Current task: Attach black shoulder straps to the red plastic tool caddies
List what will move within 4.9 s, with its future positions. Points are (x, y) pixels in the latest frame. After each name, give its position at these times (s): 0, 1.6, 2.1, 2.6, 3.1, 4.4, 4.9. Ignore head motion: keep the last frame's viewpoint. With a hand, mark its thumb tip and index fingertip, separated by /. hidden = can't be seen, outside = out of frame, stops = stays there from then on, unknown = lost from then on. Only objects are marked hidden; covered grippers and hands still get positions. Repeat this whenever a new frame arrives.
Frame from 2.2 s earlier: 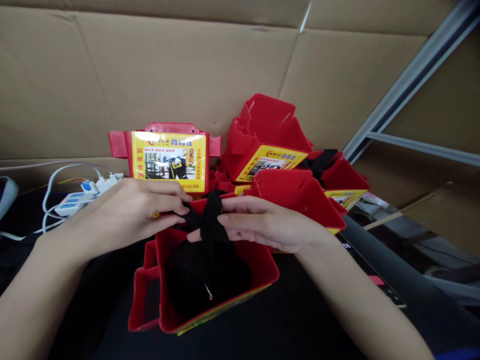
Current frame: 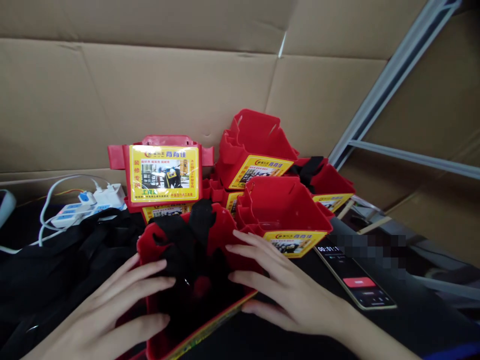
red plastic tool caddy with yellow label: (199, 282) hidden hidden (421, 232) (395, 219) (349, 219) (349, 219)
black shoulder strap: (189, 235) (417, 186) (471, 185) (380, 198) (357, 189) (341, 193) (341, 193)
red plastic tool caddy with yellow label: (283, 215) (283, 215) (290, 221) (250, 227) (243, 228) stops
right hand: (245, 302)/(232, 279) (479, 317)/outside outside (439, 258)/(453, 254) (409, 237)/(419, 235) unknown

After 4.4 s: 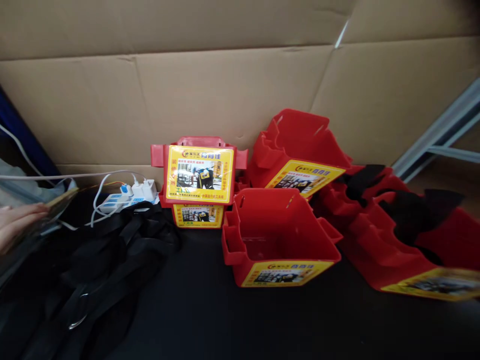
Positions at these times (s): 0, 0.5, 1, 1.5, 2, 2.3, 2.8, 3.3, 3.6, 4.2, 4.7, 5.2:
red plastic tool caddy with yellow label: (279, 238) (279, 238) (263, 265) (224, 251) (226, 249) (227, 249) (230, 249) (229, 257) stops
black shoulder strap: hidden hidden hidden hidden hidden hidden (134, 224) (148, 180) (178, 186) (368, 162) (266, 203) (402, 143)

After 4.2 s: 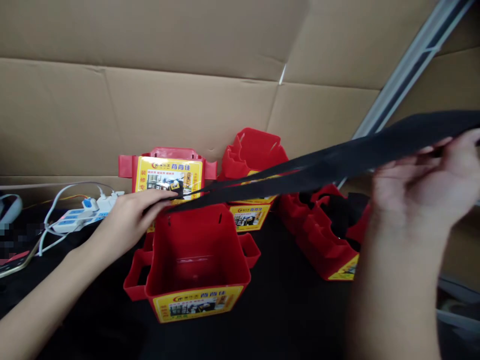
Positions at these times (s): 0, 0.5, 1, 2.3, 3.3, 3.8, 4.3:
black shoulder strap: (300, 172) (225, 209) (311, 159) (427, 289) (307, 146) (199, 226) (163, 295)
left hand: (166, 202)/(177, 194) (207, 149)/(229, 143) (269, 192)/(287, 134) (260, 347)/(268, 343) (178, 142)/(180, 148) (116, 125)/(152, 146) (181, 166)/(190, 177)

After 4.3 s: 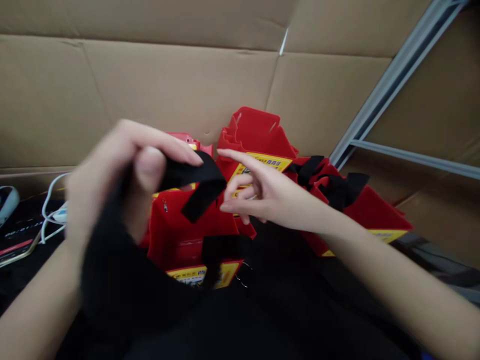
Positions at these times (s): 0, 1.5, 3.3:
red plastic tool caddy with yellow label: (191, 240) (190, 247) (178, 256)
black shoulder strap: (150, 270) (251, 214) (217, 247)
left hand: (164, 141)/(177, 154) (153, 204)/(157, 201) (205, 229)/(200, 232)
right hand: (226, 204)/(214, 152) (239, 194)/(227, 183) (209, 213)/(207, 204)

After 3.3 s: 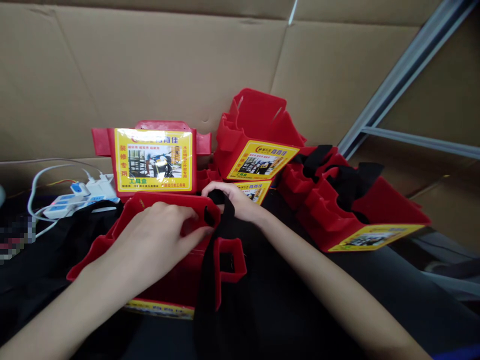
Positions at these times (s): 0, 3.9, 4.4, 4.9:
black shoulder strap: (216, 245) (215, 232) (275, 193) (171, 272)
left hand: (203, 226)/(197, 229) (178, 213)/(188, 214) (131, 199)/(127, 200) (132, 173)/(149, 171)
right hand: (208, 207)/(205, 198) (218, 265)/(187, 209) unknown

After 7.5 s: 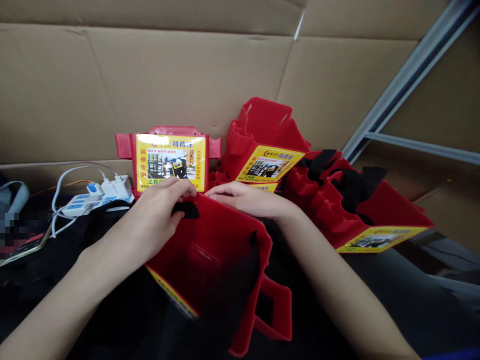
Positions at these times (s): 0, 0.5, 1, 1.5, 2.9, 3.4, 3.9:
red plastic tool caddy with yellow label: (214, 265) (216, 262) (216, 264) (219, 265) (231, 265) (233, 262) (242, 264)
black shoulder strap: (229, 285) (232, 281) (232, 284) (232, 285) (234, 201) (201, 216) (218, 245)
left hand: (182, 204)/(192, 201) (182, 207)/(192, 209) (180, 211)/(191, 208) (187, 216)/(190, 211) (189, 230)/(189, 212) (196, 205)/(197, 199) (202, 262)/(229, 257)
right hand: (206, 194)/(198, 203) (203, 202)/(190, 202) (204, 204)/(192, 203) (205, 199)/(202, 200) (288, 198)/(285, 196) (250, 197)/(244, 199) (234, 201)/(225, 204)

